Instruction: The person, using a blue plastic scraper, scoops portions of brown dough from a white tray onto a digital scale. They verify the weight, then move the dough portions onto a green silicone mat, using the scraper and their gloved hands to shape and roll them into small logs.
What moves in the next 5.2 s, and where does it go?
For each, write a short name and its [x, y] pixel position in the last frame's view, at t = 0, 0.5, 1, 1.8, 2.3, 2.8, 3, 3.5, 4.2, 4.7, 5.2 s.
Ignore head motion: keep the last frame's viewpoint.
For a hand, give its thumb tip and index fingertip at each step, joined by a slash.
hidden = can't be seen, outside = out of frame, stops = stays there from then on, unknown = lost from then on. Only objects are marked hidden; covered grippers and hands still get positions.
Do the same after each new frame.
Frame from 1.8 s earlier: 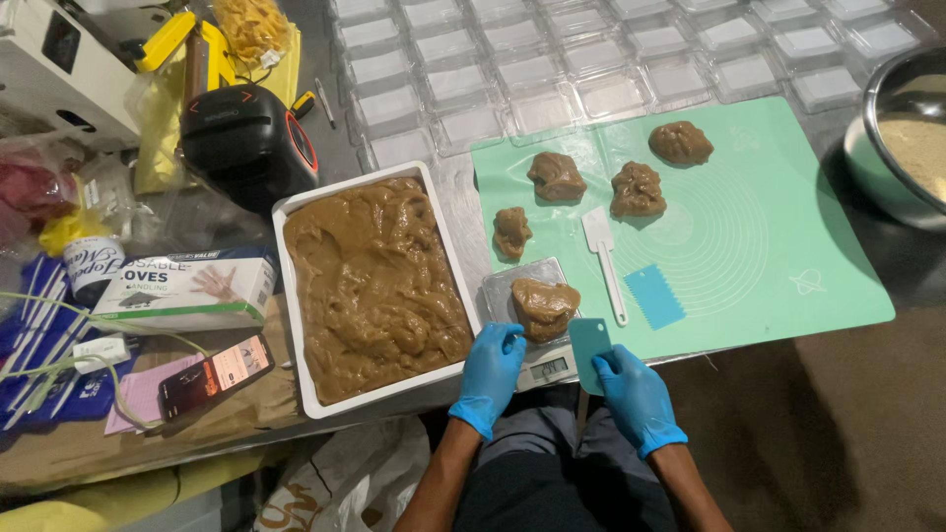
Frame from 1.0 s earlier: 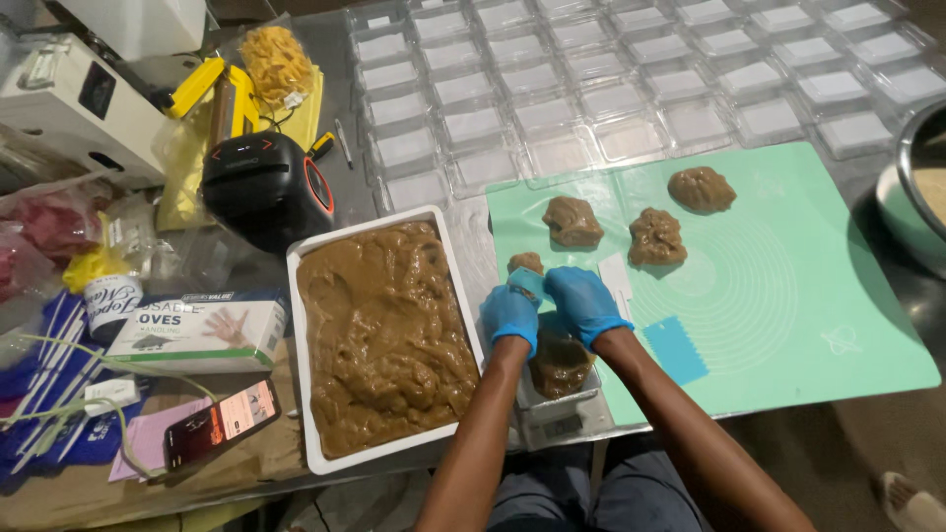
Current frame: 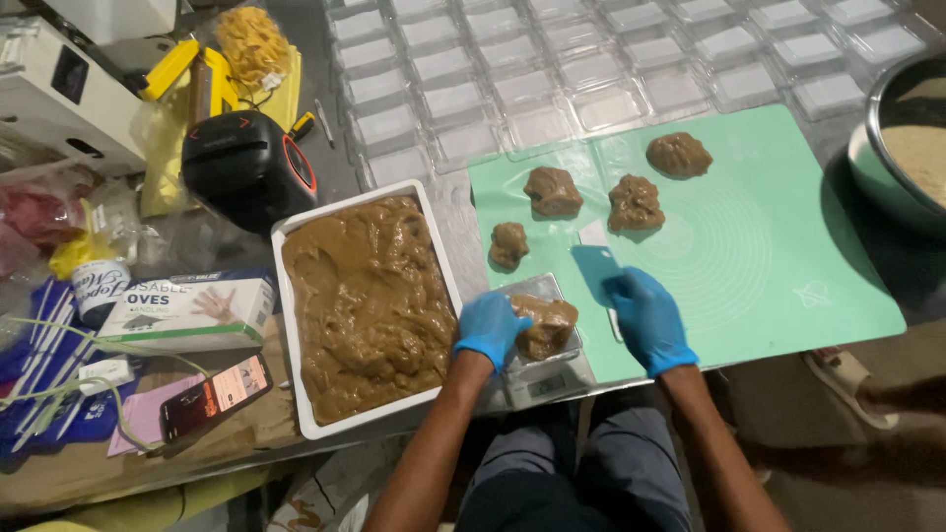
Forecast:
teal plastic dough scraper: [597, 272] [666, 363] [655, 377] [646, 375] [696, 382] [675, 382] [633, 371] [421, 343] [343, 326] [295, 378] [331, 354]
brown dough portion: [545, 325] [544, 323] [552, 322] [545, 314] [669, 245] [714, 250] stops
left hand: [530, 320]/[509, 317] [522, 326]/[489, 288] [560, 345]/[518, 286] [535, 321]/[524, 301] [699, 247]/[682, 239] [620, 294]/[602, 258] [517, 336]/[502, 305] [267, 390]/[254, 376] [280, 371]/[273, 356] [282, 351]/[273, 340] [315, 368]/[302, 358]
right hand: [614, 288]/[614, 283] [671, 373]/[670, 367] [660, 386]/[660, 382] [653, 386]/[652, 386] [704, 393]/[700, 398] [682, 392]/[681, 387] [639, 385]/[638, 378] [428, 354]/[432, 349] [348, 347]/[358, 353] [313, 394]/[308, 392] [349, 365]/[347, 361]

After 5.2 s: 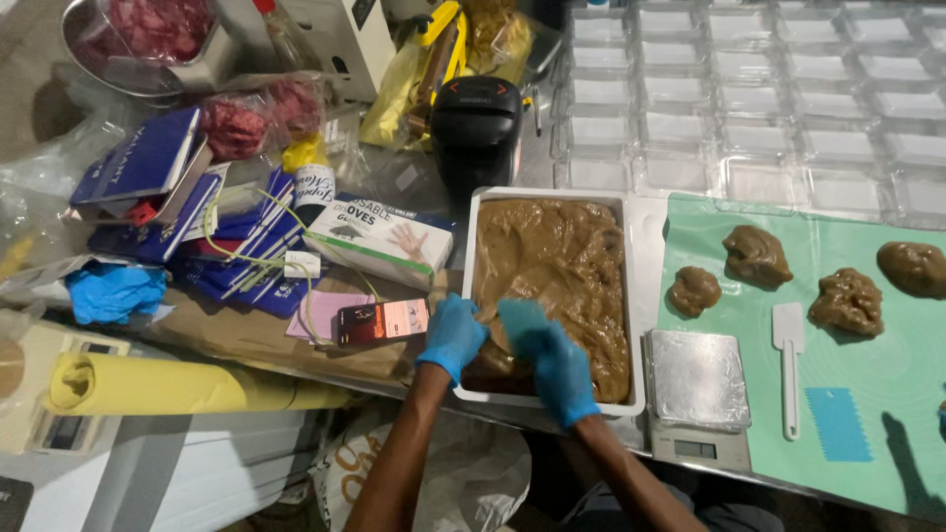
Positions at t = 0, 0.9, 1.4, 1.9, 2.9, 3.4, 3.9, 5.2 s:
teal plastic dough scraper: [523, 324] [508, 339] [508, 296] [716, 103] [766, 349] [713, 387] [599, 334] [502, 324]
brown dough portion: [492, 337] [482, 359] [483, 319] [657, 161] [707, 376] [698, 366] stops
left hand: [485, 329]/[473, 316] [461, 369]/[462, 344] [473, 344]/[468, 312] [687, 190]/[679, 152] [693, 344]/[681, 333] [503, 336]/[501, 333] [458, 340]/[448, 321] [460, 335]/[456, 317]
right hand: [537, 340]/[535, 336] [507, 363]/[511, 356] [497, 336]/[492, 311] [649, 206]/[656, 161] [788, 376]/[781, 369] [735, 405]/[735, 398] [615, 356]/[611, 344] [509, 341]/[513, 340]

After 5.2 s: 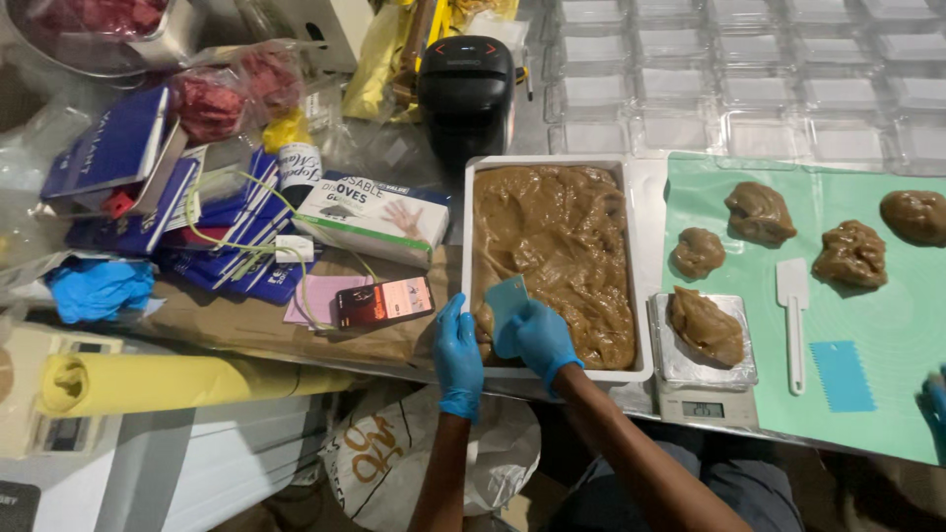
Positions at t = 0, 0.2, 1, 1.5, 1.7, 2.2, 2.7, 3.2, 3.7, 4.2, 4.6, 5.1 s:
teal plastic dough scraper: [507, 301] [494, 300] [698, 244] [710, 249] [708, 254] [803, 329] [790, 331] [777, 333] [763, 335] [716, 317] [692, 323] [816, 358]
brown dough portion: [707, 327] [707, 327] [707, 327] [707, 327] [707, 327] [722, 332] [723, 322] [723, 322] [727, 317] [752, 311] [751, 310] [737, 321]
left hand: [465, 315]/[460, 297] [465, 317]/[460, 296] [695, 267]/[684, 265] [697, 279]/[677, 277] [736, 285]/[717, 278] [723, 313]/[701, 303] [693, 298]/[681, 291] [685, 299]/[690, 278] [691, 321]/[683, 318] [688, 331]/[688, 333] [712, 302]/[699, 301] [723, 233]/[714, 233]
right hand: [516, 318]/[520, 317] [491, 314]/[496, 313] [717, 255]/[715, 255] [710, 259]/[716, 242] [712, 272]/[720, 259] [811, 345]/[810, 342] [806, 357]/[806, 357] [816, 363]/[815, 361] [781, 356]/[776, 354] [733, 334]/[735, 334] [712, 332]/[710, 329] [821, 375]/[820, 376]

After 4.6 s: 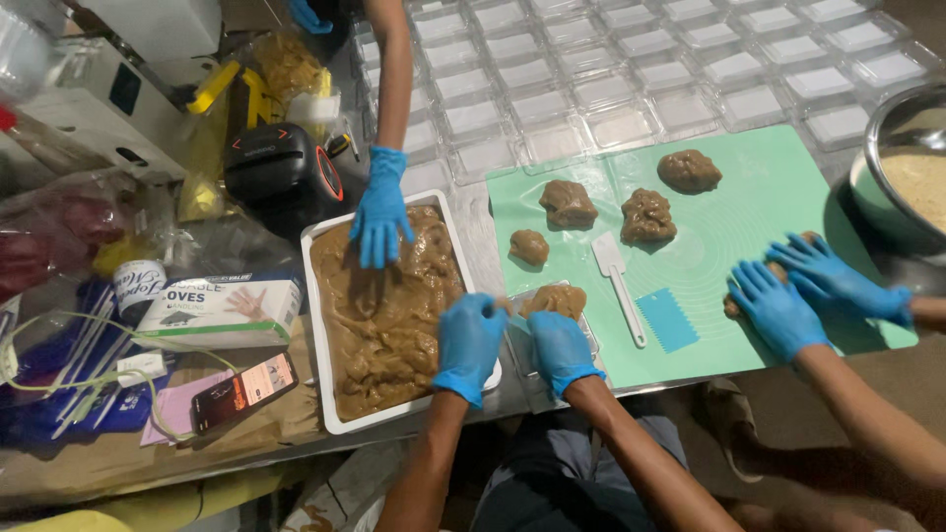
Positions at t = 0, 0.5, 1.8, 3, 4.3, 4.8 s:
teal plastic dough scraper: [519, 328] [630, 327] hidden [566, 258] [639, 329] [641, 352]
left hand: [500, 310]/[494, 312] [531, 239]/[525, 240] [492, 292]/[477, 277] [530, 265]/[521, 261] [556, 313]/[532, 278] [557, 312]/[542, 304]
right hand: [536, 332]/[536, 329] [638, 341]/[638, 342] [621, 345]/[621, 344] [575, 272]/[576, 271] [641, 338]/[646, 341] [643, 354]/[651, 359]

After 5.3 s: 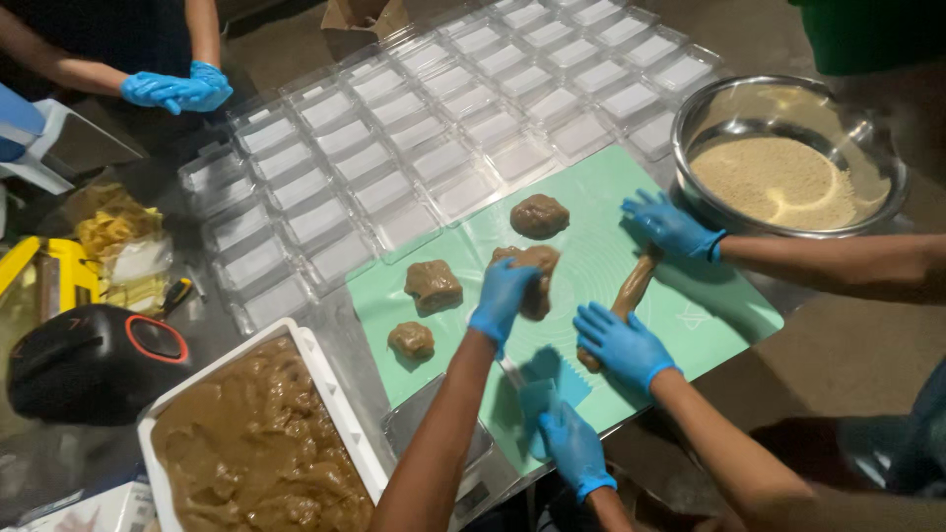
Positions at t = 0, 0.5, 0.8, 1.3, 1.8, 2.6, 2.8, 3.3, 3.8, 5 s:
teal plastic dough scraper: [540, 409] [544, 408] [544, 404] [428, 441] [290, 434] [228, 506] outside outside [320, 497] outside
brown dough portion: [534, 276] [559, 273] stops
left hand: [537, 269]/[531, 272] [511, 331]/[509, 315] [341, 489]/[360, 468] outside outside outside outside outside outside outside
right hand: [555, 410]/[557, 383] [548, 375]/[536, 366] [508, 372]/[499, 373] [436, 454]/[438, 441] [295, 449]/[308, 433] [238, 527]/[242, 525] outside outside [321, 499]/[331, 490] outside

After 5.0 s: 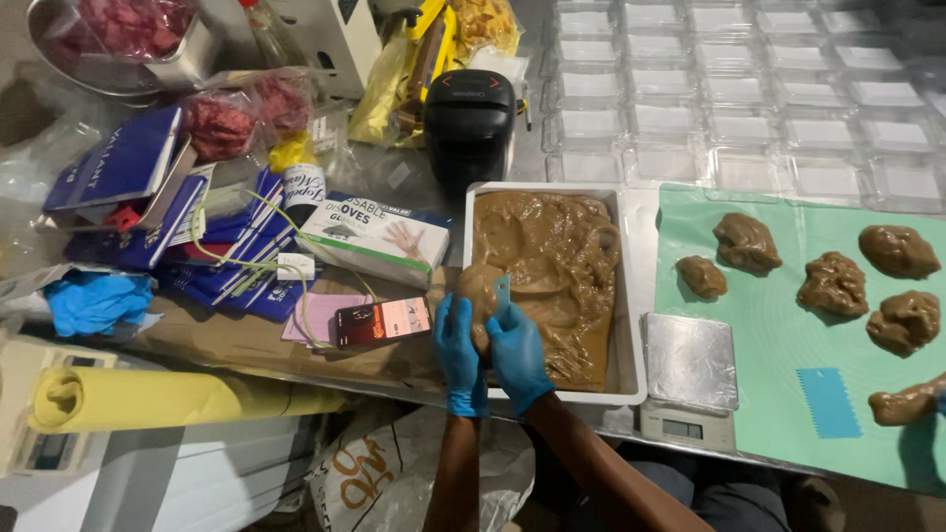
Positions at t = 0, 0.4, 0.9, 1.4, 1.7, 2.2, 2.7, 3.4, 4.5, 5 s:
teal plastic dough scraper: [503, 297] [534, 226] [865, 189] [721, 334] [792, 342] [733, 355] [828, 420] [808, 412] [755, 360] [733, 353]
brown dough portion: [479, 296] [497, 229] [806, 183] [706, 332] [728, 362] [700, 346] [701, 341] stops
left hand: [462, 306]/[466, 294] [484, 242]/[469, 217] [791, 204]/[764, 153] [693, 336]/[675, 315] [691, 345]/[705, 317] [671, 348]/[671, 345] [665, 323]/[668, 310] [679, 346]/[688, 312] [659, 336]/[670, 327] [678, 346]/[683, 346]
right hand: [491, 321]/[486, 311] [514, 261]/[501, 239] [828, 230]/[813, 215] [738, 361]/[734, 353] [805, 363]/[791, 348] [736, 371]/[733, 373] [836, 431]/[834, 434] [816, 427]/[816, 428] [759, 370]/[759, 368] [734, 360]/[737, 365]

